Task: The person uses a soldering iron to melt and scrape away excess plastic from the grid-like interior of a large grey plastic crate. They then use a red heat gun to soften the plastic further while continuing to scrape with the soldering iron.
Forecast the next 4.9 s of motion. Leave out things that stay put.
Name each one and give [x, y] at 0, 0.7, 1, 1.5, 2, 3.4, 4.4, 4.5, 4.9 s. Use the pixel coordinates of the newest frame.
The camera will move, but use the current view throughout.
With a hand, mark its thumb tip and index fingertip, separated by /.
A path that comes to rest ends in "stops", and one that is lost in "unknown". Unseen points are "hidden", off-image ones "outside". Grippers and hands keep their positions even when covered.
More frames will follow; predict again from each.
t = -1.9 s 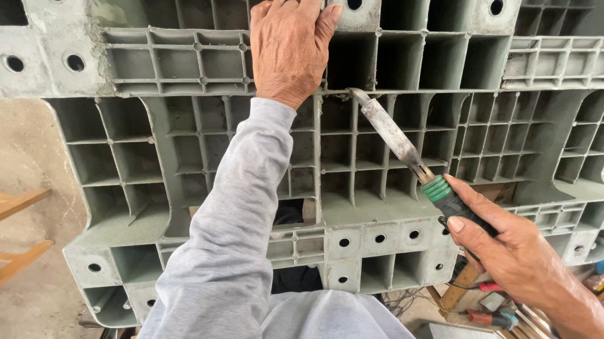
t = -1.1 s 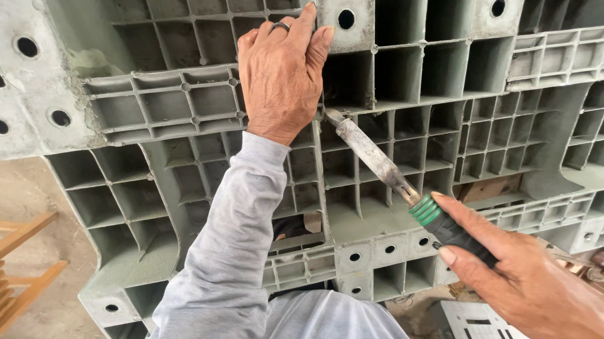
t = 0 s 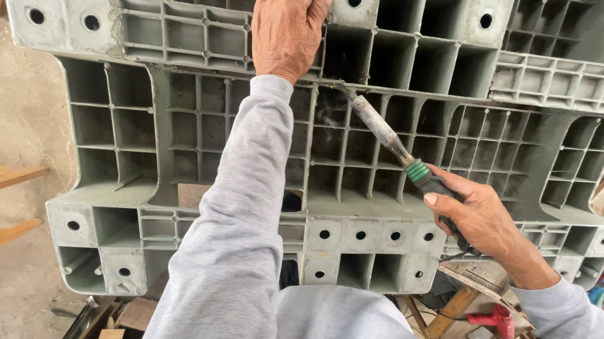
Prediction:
green-handled soldering iron: [409, 161] [406, 158] [405, 156] [402, 152] [380, 181] [427, 195] [445, 154] [446, 153] [439, 147]
large grey plastic crate: [377, 89] [377, 89] [377, 89] [377, 89] [377, 89] [377, 89] [377, 89] [377, 89] [335, 70]
left hand: outside/[316, 6] outside/[311, 10] outside/[314, 2] outside/[313, 5] outside/[310, 6] outside [405, 168]/[400, 160] [397, 193]/[387, 185] [396, 235]/[378, 206]
right hand: [429, 200]/[423, 169] [426, 200]/[421, 161] [423, 195]/[419, 156] [422, 192]/[420, 157] [404, 215]/[378, 204] [434, 236]/[410, 215] [425, 195]/[453, 166] [425, 193]/[455, 164] [423, 185]/[451, 155]

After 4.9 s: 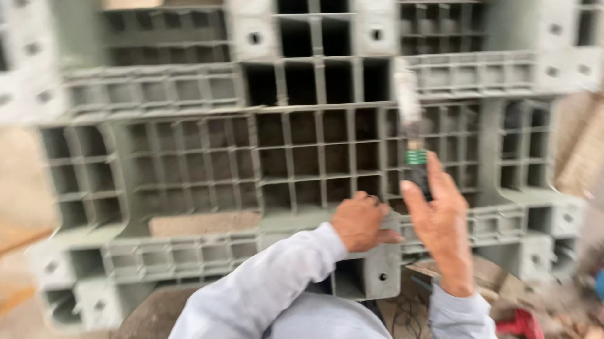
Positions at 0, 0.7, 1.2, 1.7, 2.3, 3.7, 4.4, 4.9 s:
green-handled soldering iron: [415, 146] [439, 134] [440, 143] [463, 143] [543, 96] [515, 176] [512, 143] [510, 153]
large grey plastic crate: [316, 99] [352, 84] [342, 90] [342, 85] stops
left hand: [402, 240]/[381, 215] [416, 229]/[388, 217] [406, 234]/[376, 217] [414, 191]/[406, 174] [421, 43]/[415, 29] [404, 61]/[399, 48] [424, 80]/[401, 45] [425, 87]/[415, 80]
right hand: [409, 184]/[430, 152] [431, 170]/[441, 140] [430, 179]/[449, 148] [462, 181]/[472, 149] [589, 110]/[565, 100] [552, 159]/[531, 168] [563, 143]/[535, 145] [569, 152]/[541, 157]

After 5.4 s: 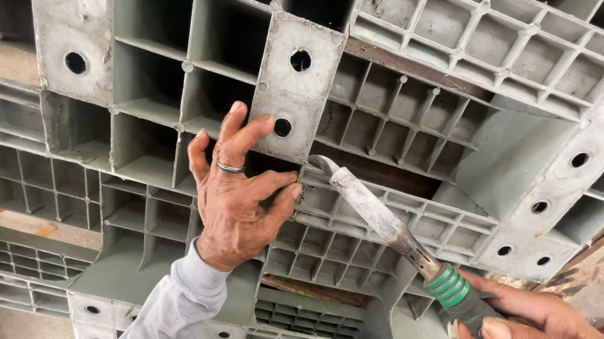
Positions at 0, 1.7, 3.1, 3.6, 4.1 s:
green-handled soldering iron: [432, 271] outside [477, 231] [473, 211] [486, 217]
left hand: [297, 190]/[294, 181] [257, 58]/[242, 67] [347, 68]/[335, 12] [346, 67]/[336, 17] [354, 67]/[340, 12]
right hand: [486, 318]/[466, 285] outside [558, 310]/[530, 221] [577, 297]/[534, 210] [589, 294]/[541, 218]

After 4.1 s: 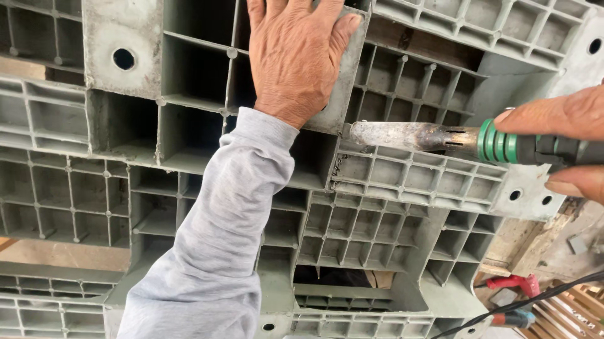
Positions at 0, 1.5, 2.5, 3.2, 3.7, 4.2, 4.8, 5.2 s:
green-handled soldering iron: [470, 140] [483, 135] [545, 155] [428, 226] [427, 226] [422, 225] [426, 223] [438, 235]
left hand: [363, 13]/outside [358, 19]/[344, 3] unknown
right hand: [555, 178]/[510, 125] [553, 171]/[513, 121] [595, 220]/[577, 154] [455, 270]/[433, 265] [456, 267]/[433, 270] [452, 265]/[432, 269] [452, 261]/[434, 266] [424, 304]/[437, 255]

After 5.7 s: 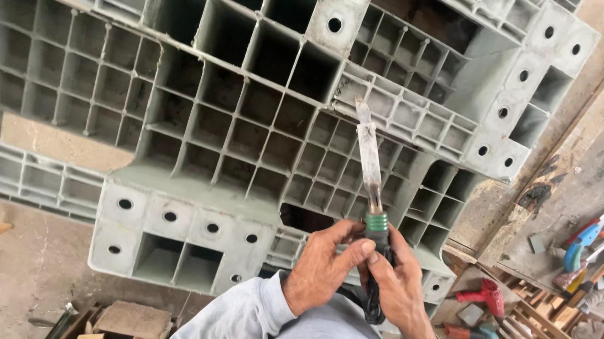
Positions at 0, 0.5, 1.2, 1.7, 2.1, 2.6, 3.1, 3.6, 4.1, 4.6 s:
green-handled soldering iron: [376, 208] [358, 210] [255, 145] [249, 97] [252, 88] [259, 84] [253, 91] [271, 101] [302, 109] [307, 114]
left hand: [368, 243]/[369, 230] [362, 269]/[363, 236] [236, 168]/[245, 188] [227, 122]/[209, 143] [236, 103]/[210, 131] [232, 96]/[220, 127] [218, 99]/[227, 129] [232, 113]/[267, 146] [271, 128]/[313, 151] [273, 134]/[317, 156]
right hand: [369, 250]/[374, 222] [335, 267]/[362, 219] [251, 257]/[263, 225] [250, 241]/[253, 220] [252, 238]/[254, 219] [256, 237]/[256, 219] [358, 145]/[364, 128] [354, 97]/[362, 76] stops

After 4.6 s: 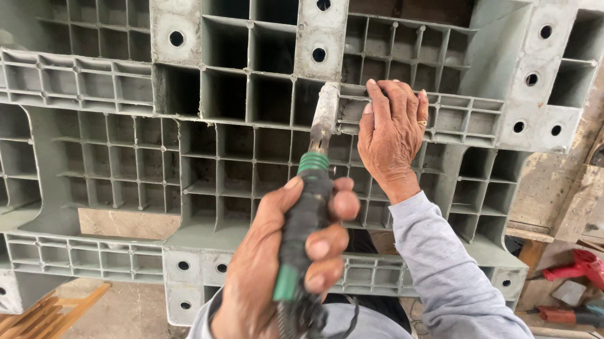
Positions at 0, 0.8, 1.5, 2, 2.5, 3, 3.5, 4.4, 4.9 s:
green-handled soldering iron: [317, 153] [274, 159] [278, 143] [386, 207] [521, 241] [496, 263] [456, 279] [383, 262] [434, 310]
left hand: [289, 182]/[339, 190] [264, 209]/[249, 154] [268, 195]/[251, 141] [382, 266]/[353, 222] [425, 322]/[425, 288] [333, 215]/[334, 203] [305, 193]/[297, 193] outside [329, 282]/[321, 264]
right hand: [369, 107]/[370, 84] [365, 104]/[369, 81] [379, 103]/[379, 78] [396, 261]/[371, 237] [516, 294]/[503, 274] [505, 309]/[493, 285] [456, 326]/[449, 299] [386, 301]/[374, 291] outside

